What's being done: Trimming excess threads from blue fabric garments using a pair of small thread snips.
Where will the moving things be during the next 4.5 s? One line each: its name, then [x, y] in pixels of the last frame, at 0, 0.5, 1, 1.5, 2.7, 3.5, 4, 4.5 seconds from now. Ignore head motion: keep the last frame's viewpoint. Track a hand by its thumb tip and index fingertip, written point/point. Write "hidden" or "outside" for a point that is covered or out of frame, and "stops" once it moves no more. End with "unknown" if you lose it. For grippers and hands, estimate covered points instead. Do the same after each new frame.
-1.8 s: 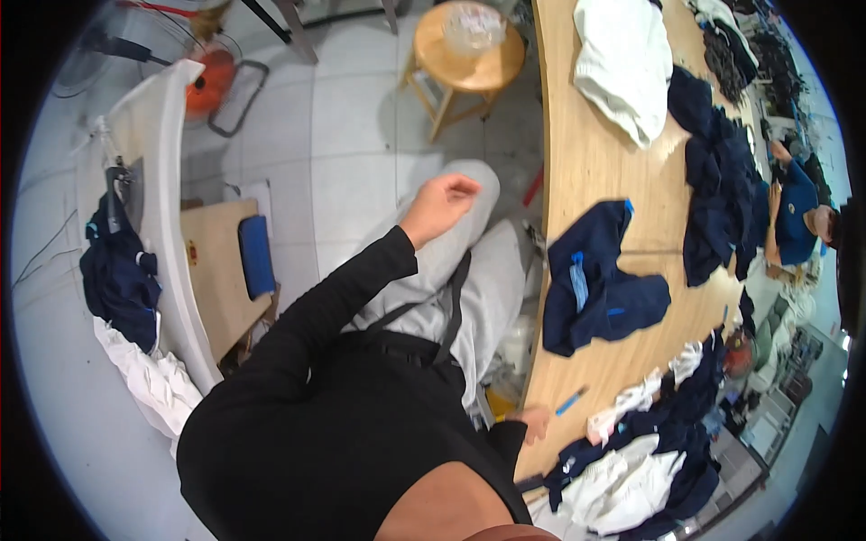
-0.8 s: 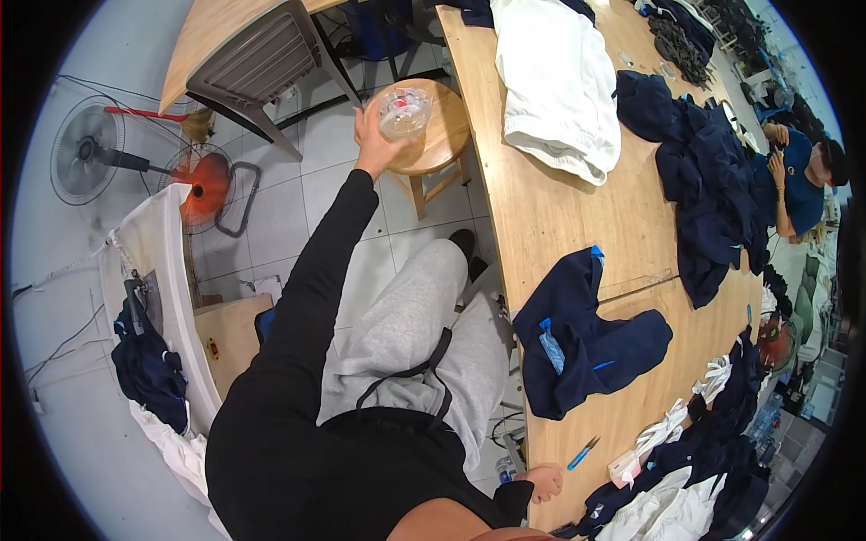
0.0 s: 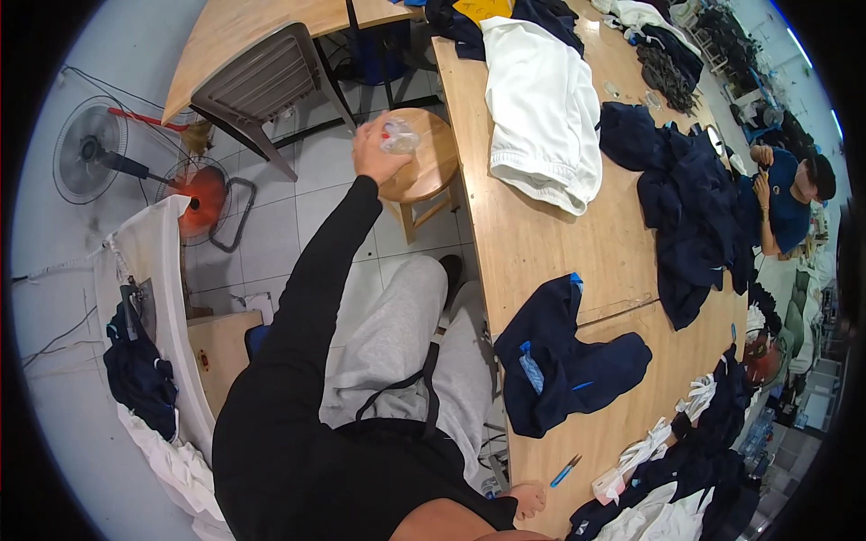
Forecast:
drink cup in clear plastic bag: [396, 137] [285, 243] [315, 477] outside [388, 524] [402, 515] [386, 516] [416, 492]
left hand: [407, 159]/[385, 115] [300, 291]/[226, 214] [290, 505]/[235, 540] outside [386, 538]/outside outside [400, 529]/outside [421, 507]/[425, 505]
right hand: [545, 497]/[541, 504] [553, 461]/[552, 467] [558, 459]/[560, 465] [543, 486]/[543, 493] [543, 479]/[546, 488] [551, 483]/[551, 490] stops

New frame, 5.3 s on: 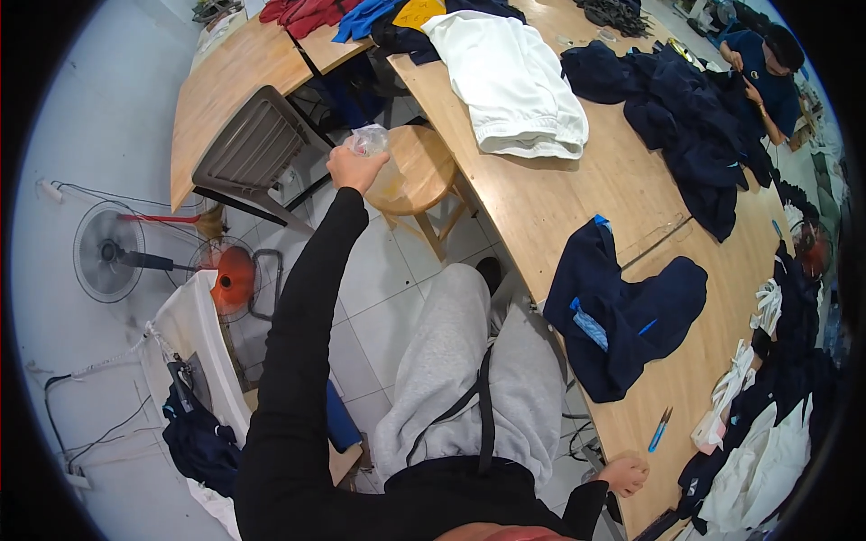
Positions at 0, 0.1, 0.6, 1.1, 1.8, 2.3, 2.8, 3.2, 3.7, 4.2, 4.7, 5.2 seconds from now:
drink cup in clear plastic bag: [368, 142] [376, 147] [385, 167] stops
left hand: [384, 156]/[358, 138] [396, 161]/[368, 136] [413, 227]/[365, 200] [466, 348]/[441, 304] [458, 371]/[460, 343] [438, 304]/[438, 274] [481, 234]/[497, 236] [486, 251]/[491, 264] [446, 247]/[461, 255] [474, 251]/[487, 252] [474, 290]/[471, 262] [533, 324]/[539, 307]
right hand: [642, 464]/[648, 469] [641, 469]/[646, 474] [632, 466]/[643, 473] [627, 456]/[643, 469] [620, 360]/[658, 347] [633, 357]/[657, 348] [623, 357]/[652, 354] [620, 358]/[651, 356] [612, 358]/[644, 357] stops

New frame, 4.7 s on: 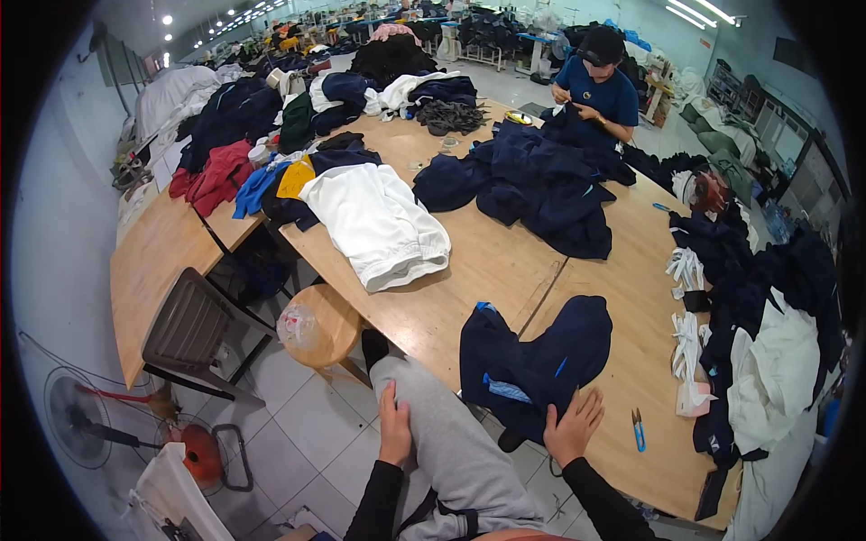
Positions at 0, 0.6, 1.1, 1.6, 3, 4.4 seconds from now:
left hand: [406, 404]/[396, 383] [461, 410]/[460, 395] [461, 410]/[461, 396] [468, 414]/[469, 392] [466, 418]/[470, 408] unknown

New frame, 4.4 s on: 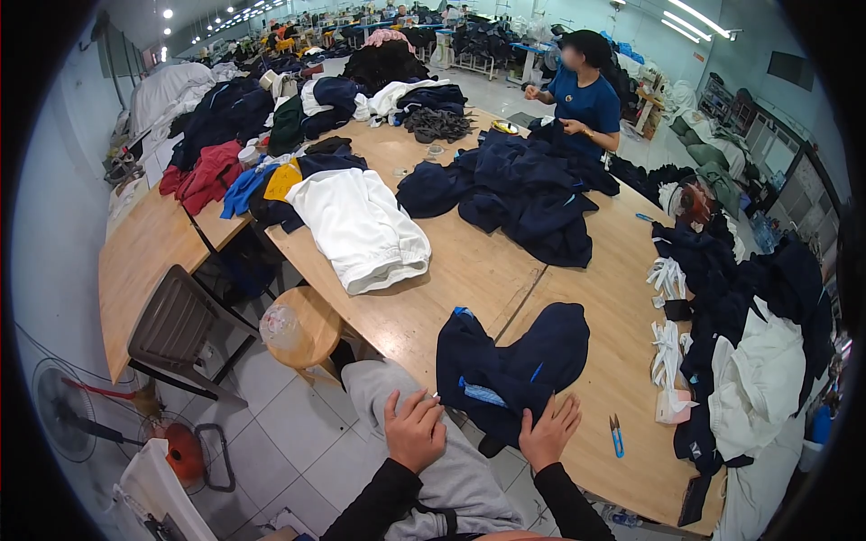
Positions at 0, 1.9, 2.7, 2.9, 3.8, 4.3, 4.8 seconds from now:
navy garment with blue trim: [509, 368] [509, 368] [509, 368] [509, 368] [509, 368] [506, 374] [529, 372]
right hand: [529, 413]/[556, 395] [529, 411]/[557, 394] [525, 408]/[553, 389] [534, 418]/[563, 399] [541, 429]/[558, 416] [531, 419]/[535, 418] [551, 416]/[557, 414]

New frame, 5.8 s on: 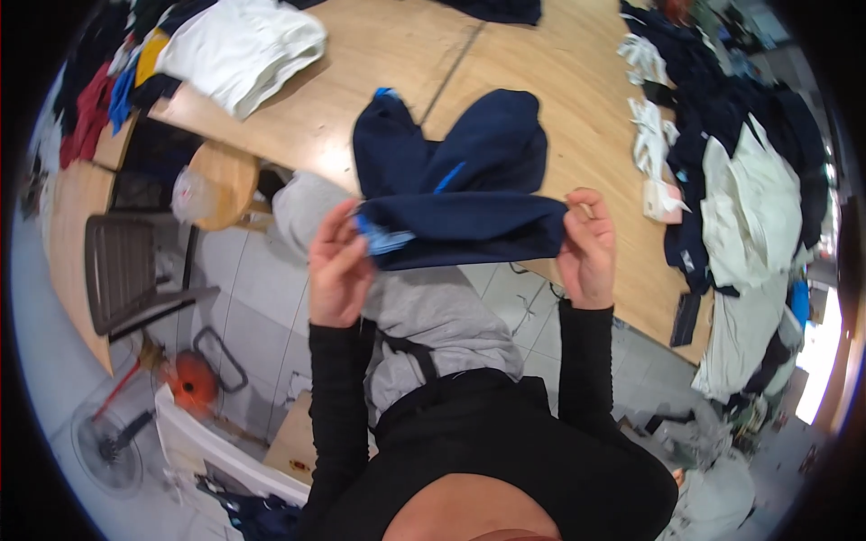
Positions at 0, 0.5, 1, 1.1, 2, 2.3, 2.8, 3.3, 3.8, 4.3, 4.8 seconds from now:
navy garment with blue trim: [453, 189] [442, 171] [441, 177] [441, 176] [445, 175] [445, 175] [445, 176] [444, 174] [463, 170] [493, 157] [498, 158]
blue thread snips: [599, 227] [599, 227] [600, 216] [596, 219] [476, 268] [478, 269] [479, 269] [483, 246] [602, 215] [667, 197] [493, 211]
left hand: [362, 244]/[353, 195] [447, 277]/[433, 211] [433, 260]/[422, 216] [432, 254]/[422, 216] [430, 256]/[426, 236] [432, 257]/[428, 237] [432, 258]/[428, 239] [425, 253]/[421, 234] [429, 250]/[420, 217] [407, 194]/[397, 185] [460, 251]/[456, 196]
right hand: [572, 223]/[575, 198] [442, 257]/[451, 222] [598, 209]/[607, 202] [591, 222]/[602, 213] [450, 268]/[470, 261] [451, 268]/[469, 264] [455, 263]/[467, 264] [473, 255]/[482, 256] [575, 196]/[580, 195] [666, 191]/[677, 181] [463, 226]/[465, 220]

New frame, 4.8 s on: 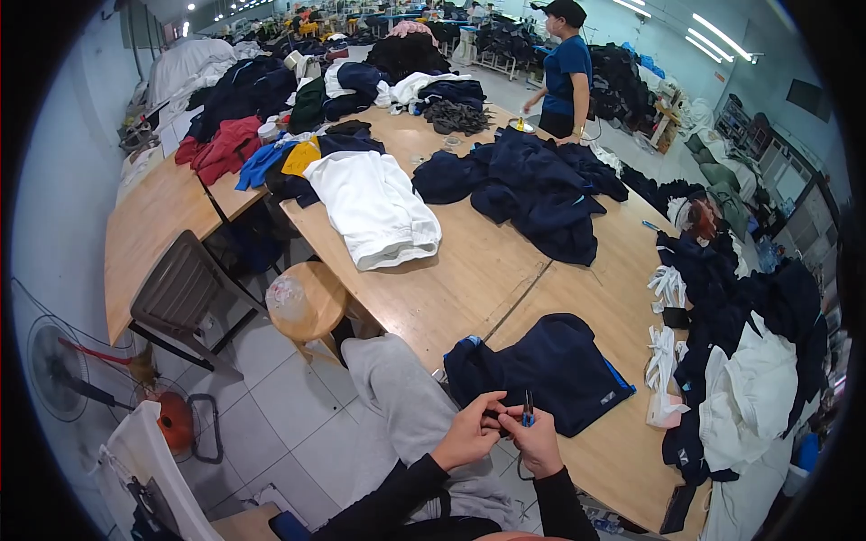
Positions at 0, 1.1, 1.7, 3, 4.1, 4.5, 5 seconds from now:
navy garment with blue trim: [541, 372] [552, 370] [518, 384] [517, 393] [585, 384] [507, 369] [512, 373]
blue thread snips: [528, 410] [609, 398] [594, 399] [595, 423] [685, 415] [609, 426] [597, 417]
left hand: [496, 433]/[505, 393] [487, 379]/[487, 367] [428, 405]/[441, 402] [430, 428]/[442, 402] [449, 335]/[451, 320] [449, 379]/[445, 356] [456, 392]/[442, 372]
right hand: [503, 416]/[506, 412] [611, 386]/[608, 384] [583, 398]/[580, 391] [574, 429]/[570, 409] [665, 398]/[664, 390] [603, 409]/[598, 411] [583, 410]/[586, 418]

